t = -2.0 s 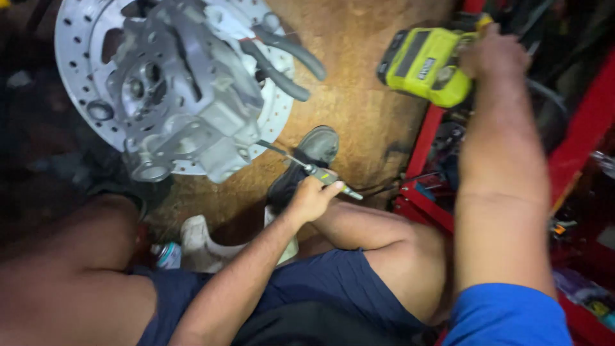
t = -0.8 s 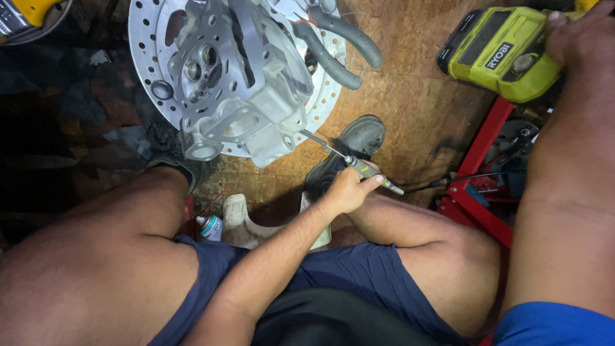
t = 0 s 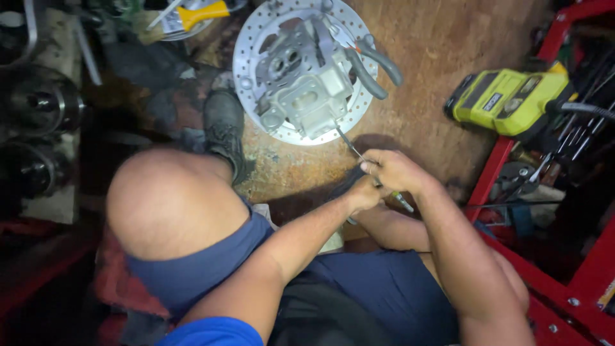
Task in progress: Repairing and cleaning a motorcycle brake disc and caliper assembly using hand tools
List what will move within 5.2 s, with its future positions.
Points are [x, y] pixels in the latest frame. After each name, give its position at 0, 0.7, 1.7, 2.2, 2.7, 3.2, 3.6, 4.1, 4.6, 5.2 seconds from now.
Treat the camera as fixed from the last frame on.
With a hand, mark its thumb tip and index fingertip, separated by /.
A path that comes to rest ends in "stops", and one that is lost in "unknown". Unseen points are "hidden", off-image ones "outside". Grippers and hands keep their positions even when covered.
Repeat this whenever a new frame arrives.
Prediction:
left hand: [394, 186]/[389, 186] outside outside/[319, 333] [312, 113]/[302, 59] [306, 112]/[299, 62] [305, 101]/[299, 68] [312, 108]/[305, 71] [309, 106]/[302, 71] stops
right hand: [360, 165]/[358, 162] [372, 170]/[373, 160] [372, 170]/[376, 160] [375, 176]/[376, 168] [369, 177]/[373, 174] [369, 180]/[374, 175] stops

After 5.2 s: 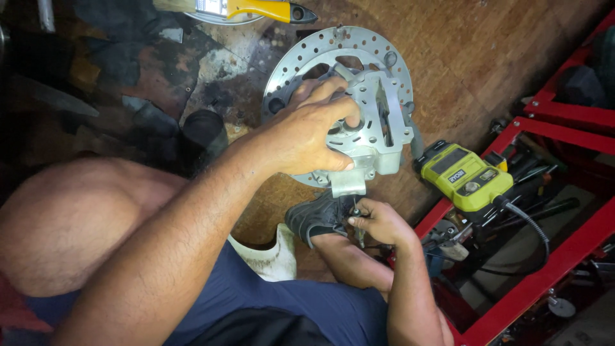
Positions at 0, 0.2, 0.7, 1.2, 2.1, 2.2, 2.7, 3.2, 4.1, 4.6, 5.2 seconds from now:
left hand: [347, 166]/[350, 127] [347, 166]/[350, 128] [347, 168]/[350, 129] [346, 167]/[349, 128] [346, 168]/[350, 128] [346, 169]/[350, 129] [345, 168]/[349, 128] [342, 167]/[353, 127] [330, 155]/[341, 116] [342, 163]/[354, 124] [341, 166]/[352, 126]

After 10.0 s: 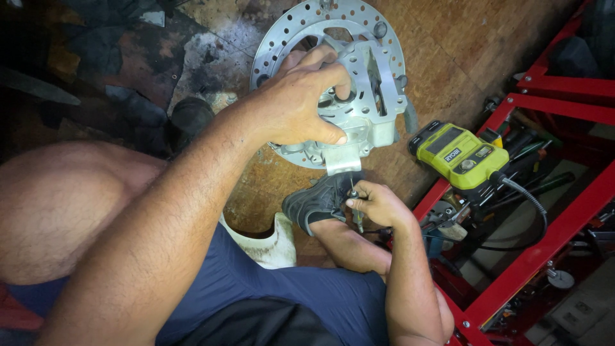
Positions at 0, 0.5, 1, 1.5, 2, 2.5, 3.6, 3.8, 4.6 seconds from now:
right hand: [348, 202]/[360, 203] [349, 203]/[358, 203] [346, 207]/[353, 201] [345, 208]/[349, 205] [350, 209]/[346, 202] [348, 209]/[344, 200] [349, 208]/[345, 200] [349, 209]/[345, 201] [350, 209]/[349, 206]

